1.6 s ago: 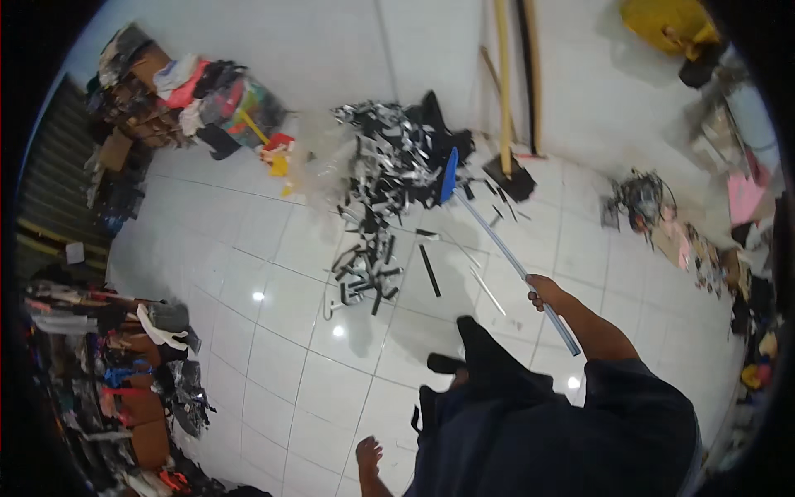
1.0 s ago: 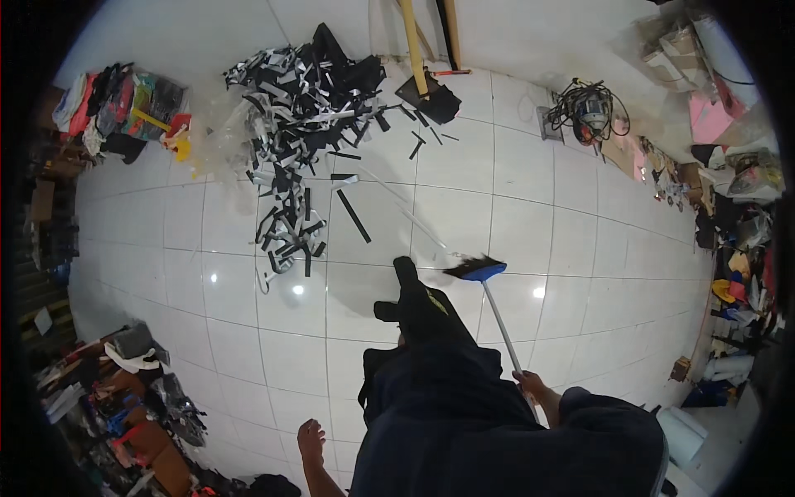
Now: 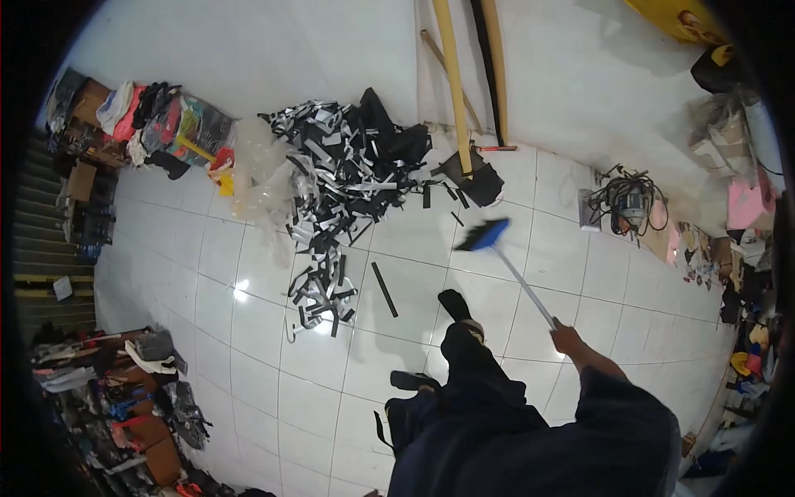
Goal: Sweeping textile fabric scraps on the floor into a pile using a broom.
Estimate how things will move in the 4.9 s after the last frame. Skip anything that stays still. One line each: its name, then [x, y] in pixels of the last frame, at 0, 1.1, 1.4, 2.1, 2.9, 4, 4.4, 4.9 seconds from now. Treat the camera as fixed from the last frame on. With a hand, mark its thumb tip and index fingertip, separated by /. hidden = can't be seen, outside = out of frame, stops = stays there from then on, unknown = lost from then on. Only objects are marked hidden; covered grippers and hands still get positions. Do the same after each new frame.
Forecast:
broom with blue head and pale handle: [519, 280] [421, 367] [408, 310] [368, 396] [265, 213] [269, 293] [297, 299] [331, 209]
pile of black and white fabric scraps: [345, 168] [345, 168] [345, 168] [345, 168] [330, 188] [308, 246] [257, 260] [308, 223]
left hand: [377, 485]/[380, 489] [453, 462]/[456, 460] [443, 468]/[444, 463] [447, 454]/[450, 450] [487, 384]/[494, 379] [419, 454]/[426, 449] [418, 452]/[424, 448] [480, 452]/[486, 448]
right hand: [550, 328]/[554, 314] [450, 355]/[457, 357] [429, 299]/[433, 295] [387, 378]/[392, 374] [287, 177]/[290, 172] [270, 282]/[271, 279] [308, 297]/[307, 281] [385, 215]/[377, 202]

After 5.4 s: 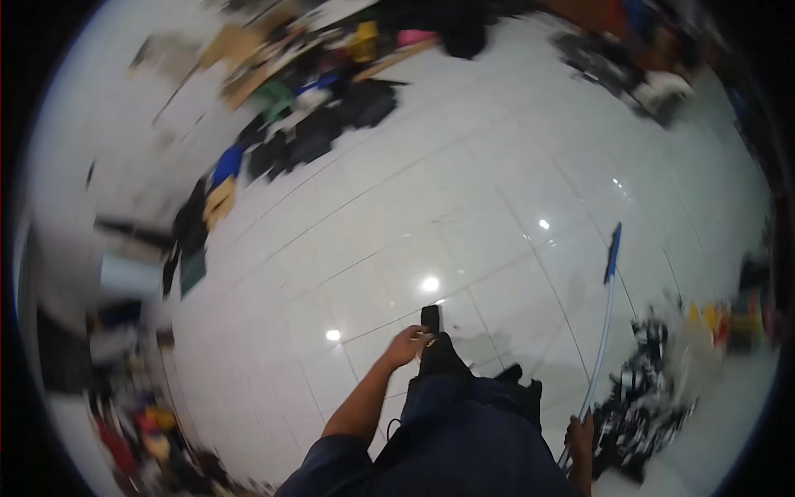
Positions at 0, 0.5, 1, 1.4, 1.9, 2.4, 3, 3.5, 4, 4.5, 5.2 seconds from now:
broom with blue head and pale handle: [602, 342] [397, 246] [403, 213] [587, 264] [342, 163] [513, 226] [437, 114] [642, 262] [587, 181] [634, 289] [710, 369]
pile of black and white fabric scraps: [640, 410] [640, 410] [640, 410] [640, 410] [640, 410] [640, 410] [640, 410] [640, 410] [640, 410] [640, 410] [661, 421]
crumpled clear plastic bag: [693, 358] [693, 358] [693, 358] [693, 358] [693, 358] [693, 358] [693, 358] [693, 358] [693, 358] [693, 358] [715, 379]
left hand: [429, 333]/[425, 328] [327, 381]/[329, 390] [301, 292]/[304, 295] [302, 263]/[303, 268] [292, 196]/[294, 200] [295, 173]/[297, 176] [360, 108]/[360, 112] [392, 121]/[390, 126] [482, 87]/[480, 92] [553, 84]/[550, 88] [636, 163]/[627, 163]
right hand: [575, 417]/[579, 410] [434, 286]/[434, 277] [417, 233]/[421, 235] [561, 292]/[570, 289] [352, 183]/[356, 184] [485, 241]/[495, 246] [439, 141]/[442, 142] [609, 255]/[621, 265] [570, 186]/[575, 194] [605, 274]/[608, 293] [693, 377]/[693, 380]

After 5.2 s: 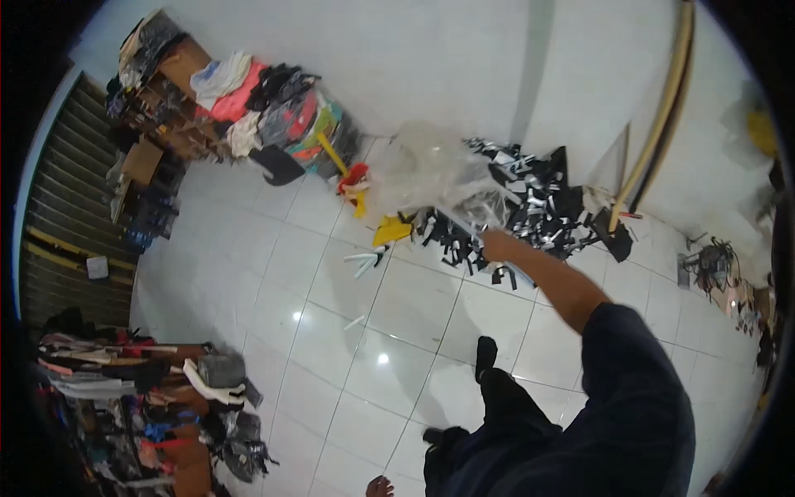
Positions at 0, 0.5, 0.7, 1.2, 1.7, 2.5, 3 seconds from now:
broom with blue head and pale handle: [453, 217] [449, 210] [472, 231] [492, 125] [483, 162] hidden hidden
pile of black and white fabric scraps: [522, 211] [486, 216] [498, 213] [501, 190] [504, 209] hidden hidden
crumpled clear plastic bag: [425, 168] [422, 137] [414, 138] [414, 138] [414, 138] hidden hidden
left hand: [380, 482]/[381, 479] [422, 478]/[419, 477] [399, 454]/[401, 453] [398, 415]/[399, 416] [493, 432]/[494, 436] [628, 375]/[628, 366] [617, 390]/[615, 379]
right hand: [487, 246]/[483, 236] [504, 237]/[498, 217] [554, 240]/[542, 223] [535, 94]/[522, 94] [508, 109]/[506, 105] [439, 313]/[436, 309] [450, 453]/[442, 450]

